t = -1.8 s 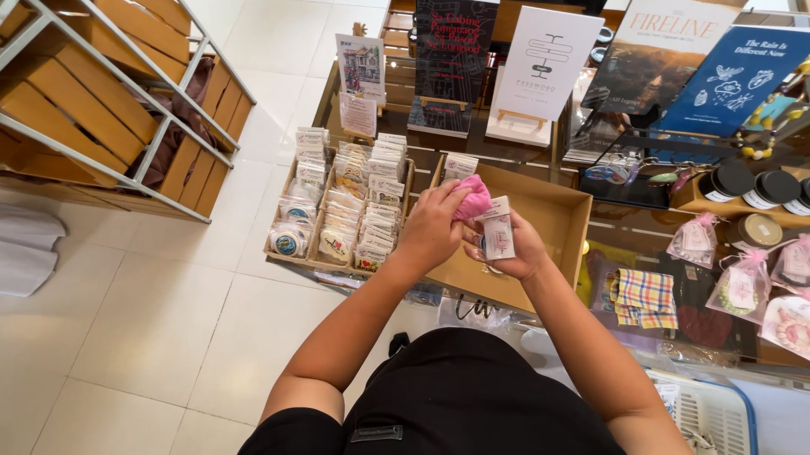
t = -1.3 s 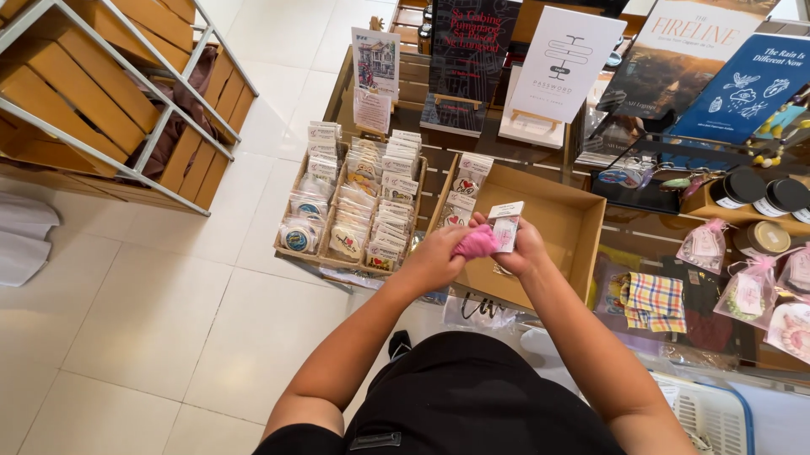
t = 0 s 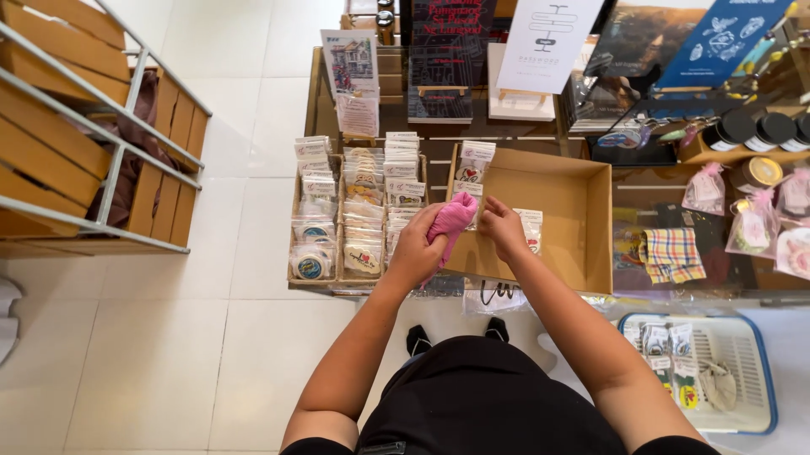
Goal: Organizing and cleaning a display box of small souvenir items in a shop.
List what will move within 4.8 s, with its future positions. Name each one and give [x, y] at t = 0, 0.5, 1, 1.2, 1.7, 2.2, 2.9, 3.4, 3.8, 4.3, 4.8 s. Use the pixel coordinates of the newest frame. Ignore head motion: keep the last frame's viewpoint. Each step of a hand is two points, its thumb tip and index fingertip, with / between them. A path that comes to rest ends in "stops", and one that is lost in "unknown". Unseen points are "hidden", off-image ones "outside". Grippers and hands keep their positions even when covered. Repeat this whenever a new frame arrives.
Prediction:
pink cleaning cloth: [454, 219] [484, 223] [536, 203] [557, 224] [572, 222] [521, 223] [474, 240] [405, 228] [411, 245] [492, 287] [623, 398]
I love CdO souvenir packet: [529, 230] [521, 231] [536, 219] [557, 197] [588, 200] [582, 226] [513, 215] [459, 238] [450, 240] [446, 217] [446, 217]
left hand: [444, 236]/[452, 206] [473, 239]/[482, 210] [524, 229]/[532, 199] [546, 246]/[563, 222] [558, 244]/[573, 222] [519, 239]/[513, 209] [474, 239]/[467, 210] [405, 234]/[397, 205] [411, 251]/[405, 222] [493, 295]/[476, 264] [626, 409]/[599, 362]
right hand: [483, 213]/[490, 197] [506, 241]/[533, 219] [532, 209]/[529, 206] [553, 202]/[543, 195] [591, 203]/[578, 195] [589, 215]/[578, 215] [525, 208]/[526, 208] [467, 231]/[474, 225] [469, 232]/[468, 225] [536, 255]/[528, 243] [654, 339]/[649, 328]

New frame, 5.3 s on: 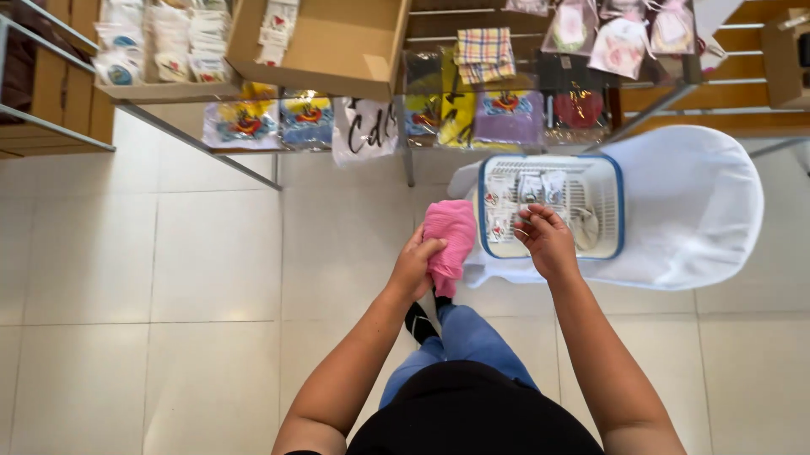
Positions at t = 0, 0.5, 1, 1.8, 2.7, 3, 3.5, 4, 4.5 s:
pink cleaning cloth: [451, 238] [487, 230] [487, 219] [497, 212] [420, 246] [380, 235] [349, 163] [349, 64] [348, 62]
I love CdO souvenir packet: [499, 227] [499, 227] [499, 227] [516, 204] [437, 200] [415, 210] [385, 173] [377, 81] [369, 32]
left hand: [444, 243]/[436, 216] [497, 231]/[482, 218] [495, 222]/[479, 209] [503, 225]/[491, 204] [409, 266]/[425, 237] [374, 260]/[379, 225] [340, 187]/[349, 153] [353, 72]/[345, 44] [353, 58]/[346, 33]
right hand: [534, 217]/[534, 207] [519, 223]/[520, 219] [496, 215]/[502, 207] [523, 206]/[526, 201] [459, 194]/[459, 193] [432, 204]/[431, 205] [399, 156]/[395, 157] [381, 64]/[376, 62] [381, 18]/[380, 16]

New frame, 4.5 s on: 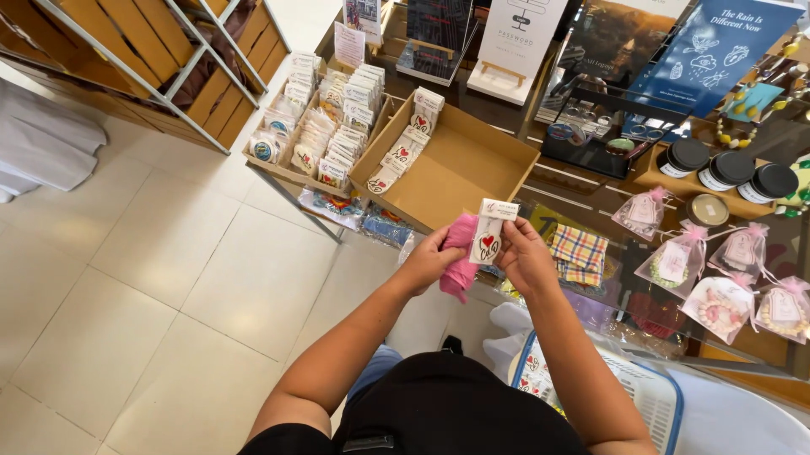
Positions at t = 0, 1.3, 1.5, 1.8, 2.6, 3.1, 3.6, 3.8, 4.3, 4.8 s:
pink cleaning cloth: [459, 253] [347, 122] [347, 119] [341, 119] [338, 142] [400, 250] [445, 349] [446, 384] outside outside
I love CdO souvenir packet: [491, 234] [402, 179] [402, 184] [397, 185] [400, 179] stops
left hand: [466, 254]/[468, 225] [347, 122]/[350, 102] [344, 120]/[348, 101] [341, 120]/[346, 100] [337, 144]/[338, 121] [399, 250]/[404, 223] [440, 358]/[453, 326] [440, 391]/[454, 361] outside/[497, 432] outside
right hand: [508, 224]/[506, 220] [415, 176]/[422, 175] [414, 181]/[422, 181] [409, 182]/[419, 183] [415, 185]/[423, 179] [464, 250]/[469, 238] [508, 358]/[513, 347] [502, 390]/[509, 380] outside outside

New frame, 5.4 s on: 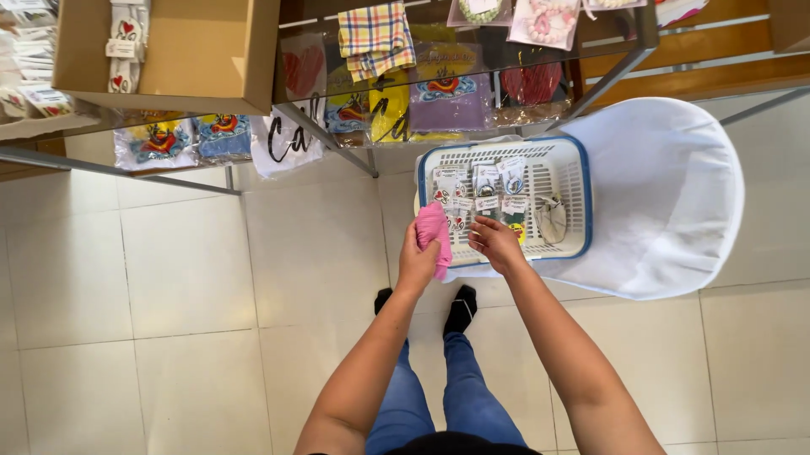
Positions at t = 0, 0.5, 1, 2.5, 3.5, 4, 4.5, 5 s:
pink cleaning cloth: [434, 235] [419, 209] [407, 213] [234, 297] [173, 48] [122, 6] [41, 9] outside
I love CdO souvenir packet: [445, 187] [445, 187] [443, 191] [275, 265] [234, 113] [224, 84] [131, 30] [72, 9]
left hand: [441, 243]/[425, 219] [426, 215]/[413, 197] [412, 218]/[400, 201] [225, 318]/[233, 289] [169, 75]/[188, 43] [123, 48]/outside [40, 34]/[46, 0] [9, 44]/outside
right hand: [475, 223]/[477, 218] [450, 200]/[453, 197] [442, 192]/[450, 195] [297, 270]/[296, 235] [264, 106]/[260, 101] [256, 76]/[255, 63] [177, 31]/[177, 15] [149, 23]/[149, 16]

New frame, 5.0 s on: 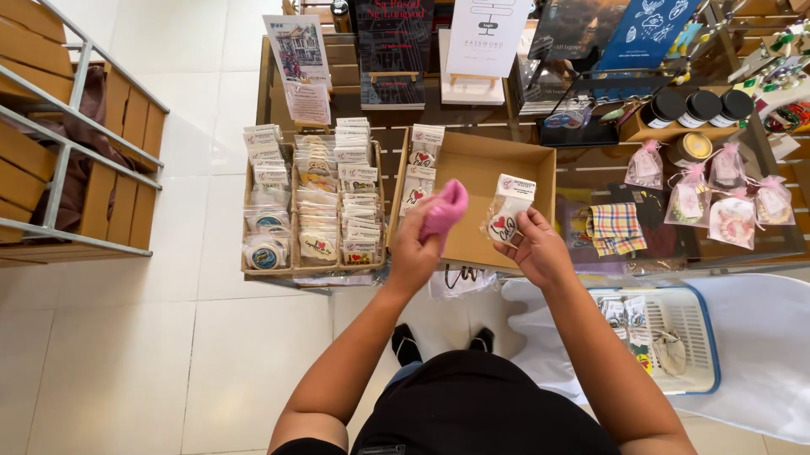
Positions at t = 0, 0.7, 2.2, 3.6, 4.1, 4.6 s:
pink cleaning cloth: [444, 210] [467, 221] [384, 182] [516, 238] [595, 295] [595, 387]
I love CdO souvenir packet: [509, 211] [487, 208] [425, 189] [414, 186] stops
left hand: [441, 226]/[446, 203] [476, 220]/[466, 193] [384, 194]/[383, 167] [522, 261]/[521, 224] [600, 325]/[592, 283] [607, 407]/[576, 361]
right hand: [523, 214]/[517, 207] [500, 213]/[496, 204] [433, 194]/[439, 187] [527, 250]/[512, 230] [599, 308]/[597, 290] [596, 403]/[612, 380]

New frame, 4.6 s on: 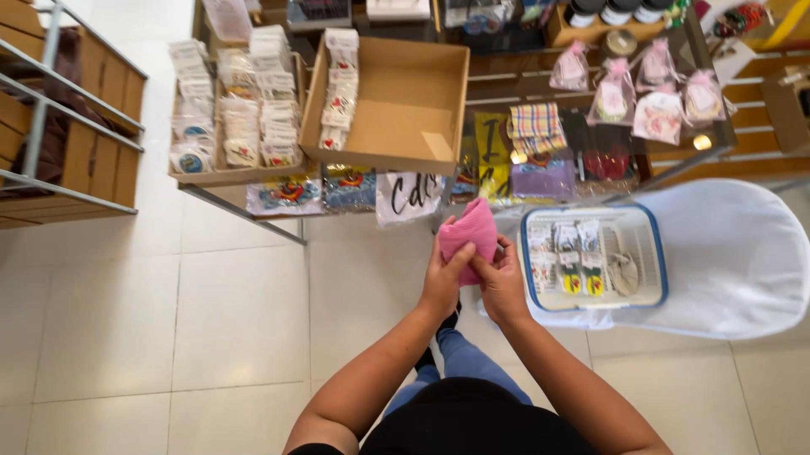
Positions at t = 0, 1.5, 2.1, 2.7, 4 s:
pink cleaning cloth: [470, 238] [539, 261] [539, 254] [535, 246] [427, 151]
I love CdO souvenir packet: [543, 270] [543, 270] [549, 257] [534, 263] [445, 139]
left hand: [473, 248]/[453, 217] [547, 263]/[535, 259] [547, 257]/[534, 251] [528, 264]/[530, 232] [415, 166]/[427, 139]
right hand: [470, 251]/[491, 235] [535, 265]/[548, 258] [556, 255]/[562, 257] [541, 248]/[541, 248] [458, 135]/[450, 132]

